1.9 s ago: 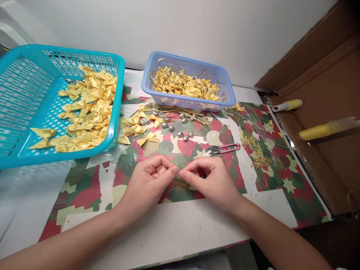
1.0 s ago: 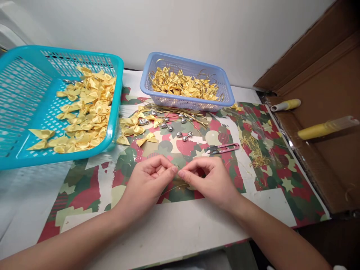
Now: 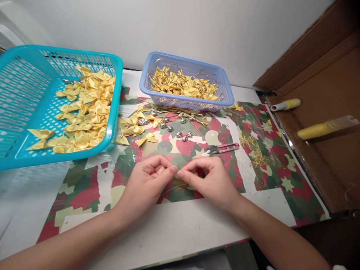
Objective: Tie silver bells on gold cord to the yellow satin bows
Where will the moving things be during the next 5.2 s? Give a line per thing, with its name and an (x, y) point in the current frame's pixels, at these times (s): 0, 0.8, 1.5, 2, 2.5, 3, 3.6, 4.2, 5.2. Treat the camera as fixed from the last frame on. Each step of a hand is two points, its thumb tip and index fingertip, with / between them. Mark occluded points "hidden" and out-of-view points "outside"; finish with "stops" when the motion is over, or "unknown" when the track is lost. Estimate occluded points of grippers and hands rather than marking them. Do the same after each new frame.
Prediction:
thin gold cord: (177, 179) (177, 179) (177, 179) (176, 180) (177, 179) (180, 178) (185, 172) (183, 176) (181, 173)
left hand: (178, 165)/(169, 178) (176, 165)/(171, 177) (175, 165)/(170, 176) (176, 164)/(170, 176) (176, 162)/(170, 175) (181, 167)/(176, 180) (175, 169)/(180, 154) (189, 171)/(179, 181) (179, 166)/(175, 179)
right hand: (178, 172)/(179, 180) (177, 173)/(179, 180) (177, 173)/(179, 180) (176, 175)/(179, 180) (176, 175)/(179, 179) (179, 170)/(181, 172) (189, 165)/(192, 175) (187, 164)/(189, 177) (186, 165)/(178, 169)

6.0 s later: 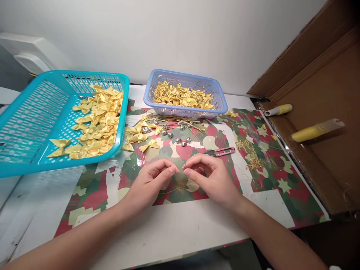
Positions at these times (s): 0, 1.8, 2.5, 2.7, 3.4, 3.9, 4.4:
thin gold cord: (181, 176) (183, 184) (177, 182) stops
left hand: (176, 166)/(176, 178) (165, 216)/(149, 236) (176, 171)/(169, 182) stops
right hand: (184, 170)/(184, 171) (190, 161)/(192, 164) (179, 174)/(184, 179) stops

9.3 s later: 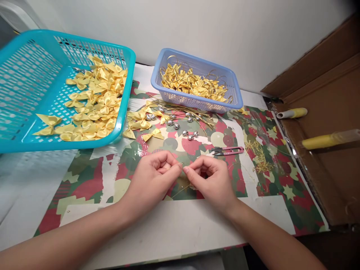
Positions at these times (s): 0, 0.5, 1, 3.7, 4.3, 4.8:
thin gold cord: (183, 176) (183, 176) (183, 177) (217, 214) (185, 187) (204, 186)
left hand: (182, 166)/(173, 176) (181, 167)/(172, 177) (181, 167)/(171, 176) (24, 260)/(38, 243) (158, 190)/(133, 213) (157, 213)/(160, 181)
right hand: (184, 171)/(190, 176) (184, 171)/(190, 176) (184, 171)/(189, 177) (252, 193)/(236, 204) (234, 153)/(233, 168) (226, 165)/(218, 175)

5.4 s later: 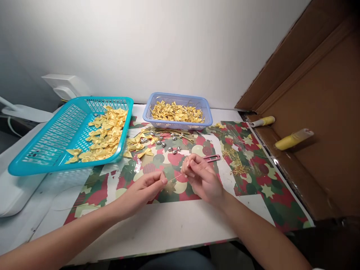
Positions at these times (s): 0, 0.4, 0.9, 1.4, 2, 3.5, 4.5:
left hand: (169, 178)/(157, 191) (167, 185)/(170, 168) (181, 176)/(175, 183) (169, 170)/(165, 183) (167, 172)/(161, 185) (165, 172)/(158, 186) (166, 171)/(158, 185)
right hand: (190, 160)/(192, 169) (184, 164)/(185, 174) (191, 163)/(192, 172) (181, 166)/(180, 172) (175, 172)/(172, 180) stops

